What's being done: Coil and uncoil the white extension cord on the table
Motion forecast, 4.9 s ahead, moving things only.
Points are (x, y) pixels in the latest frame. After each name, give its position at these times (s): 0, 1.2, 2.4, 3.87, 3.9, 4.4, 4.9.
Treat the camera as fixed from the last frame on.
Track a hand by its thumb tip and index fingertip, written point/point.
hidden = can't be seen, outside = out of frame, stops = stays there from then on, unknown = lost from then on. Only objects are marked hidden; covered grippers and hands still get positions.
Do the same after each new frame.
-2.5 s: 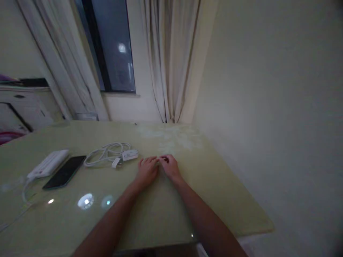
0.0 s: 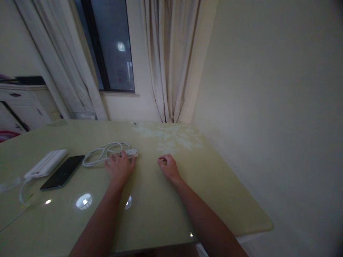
white extension cord: (110, 153) (150, 156) (155, 159) (165, 158) (165, 158) (162, 156) (161, 158)
left hand: (133, 156)/(124, 153) (137, 154)/(137, 154) (144, 150)/(142, 157) (150, 151)/(153, 149) (150, 151)/(153, 149) (142, 148)/(145, 145) (140, 147)/(137, 144)
right hand: (159, 160)/(158, 159) (163, 154)/(163, 154) (168, 150)/(166, 151) (176, 148)/(177, 146) (176, 149)/(177, 147) (174, 152)/(176, 149) (176, 149)/(175, 146)

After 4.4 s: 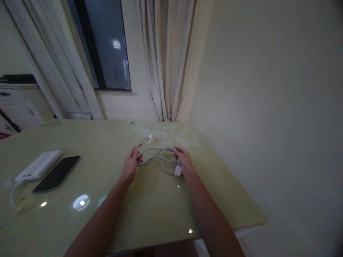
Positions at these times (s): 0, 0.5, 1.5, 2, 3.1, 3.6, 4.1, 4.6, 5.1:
white extension cord: (160, 155) (158, 157) (160, 163) (152, 152) hidden (161, 163) (159, 162) (154, 163) (154, 163)
left hand: (139, 148)/(142, 144) (138, 147)/(135, 144) (146, 165)/(158, 155) (145, 151)/(146, 155) (136, 152)/(137, 154) (143, 158)/(144, 157) (145, 154)/(147, 153) (141, 150)/(140, 151) (136, 150)/(136, 150)
right hand: (172, 150)/(174, 148) (174, 148)/(173, 145) (178, 143)/(175, 147) (175, 145)/(174, 149) unknown

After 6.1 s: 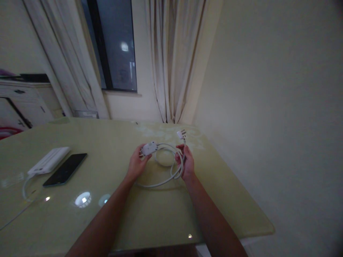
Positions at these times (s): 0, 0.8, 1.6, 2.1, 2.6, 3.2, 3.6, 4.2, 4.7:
white extension cord: (165, 161) (164, 164) (158, 162) (157, 162) (162, 162) (151, 161) (150, 160) (155, 156) (152, 160)
left hand: (150, 154)/(146, 146) (141, 147)/(140, 145) (133, 150)/(128, 148) (132, 153)/(124, 149) (161, 167)/(161, 169) (128, 145)/(135, 148) (143, 154)/(147, 149) (159, 165)/(163, 158) (136, 146)/(139, 146)
right hand: (184, 146)/(181, 147) (194, 144)/(196, 150) (198, 145)/(201, 147) (196, 145)/(199, 146) (198, 146)/(203, 143) (163, 159)/(159, 159) (153, 164)/(154, 166) (159, 158)/(157, 158) (170, 156)/(174, 149)

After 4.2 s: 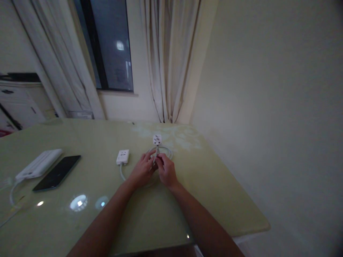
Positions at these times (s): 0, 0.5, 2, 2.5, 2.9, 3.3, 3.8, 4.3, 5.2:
white extension cord: (152, 156) (150, 161) (154, 161) (153, 160) (148, 164) (144, 168) (139, 173) (142, 172) (147, 168)
left hand: (156, 166)/(160, 158) (133, 147)/(136, 147) (125, 154)/(125, 143) (147, 161)/(142, 156) (146, 154)/(146, 145) (145, 153)/(148, 149) (137, 151)/(142, 142) (138, 154)/(146, 142) (137, 149)/(140, 149)
right hand: (156, 159)/(154, 159) (168, 157)/(172, 149) (180, 154)/(178, 148) (179, 156)/(176, 146) (170, 158)/(168, 158) (172, 155)/(169, 148) (167, 157)/(159, 151) (161, 158)/(160, 152) (175, 148)/(176, 143)

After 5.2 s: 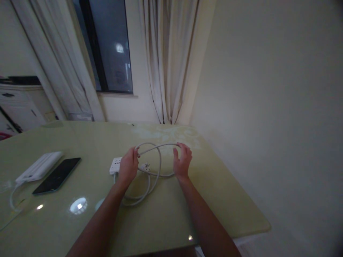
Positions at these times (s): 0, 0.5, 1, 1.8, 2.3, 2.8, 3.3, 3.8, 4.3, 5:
white extension cord: (147, 170) (155, 169) (154, 172) (161, 162) (164, 168) (162, 170) (153, 166) (151, 166) (159, 159) (162, 157)
left hand: (137, 151)/(140, 150) (141, 152)/(143, 155) (149, 153)/(151, 154) (131, 147)/(133, 149) (127, 150)/(128, 148) unknown
right hand: (175, 149)/(176, 145) (171, 150)/(173, 149) (156, 160)/(155, 150) unknown

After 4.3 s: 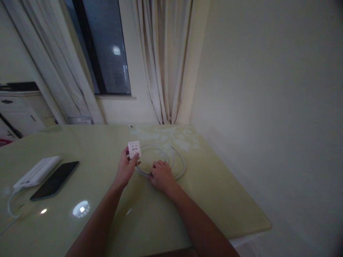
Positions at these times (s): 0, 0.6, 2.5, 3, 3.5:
right hand: (148, 177)/(152, 174) (151, 172)/(153, 168) (106, 220)/(117, 210) unknown

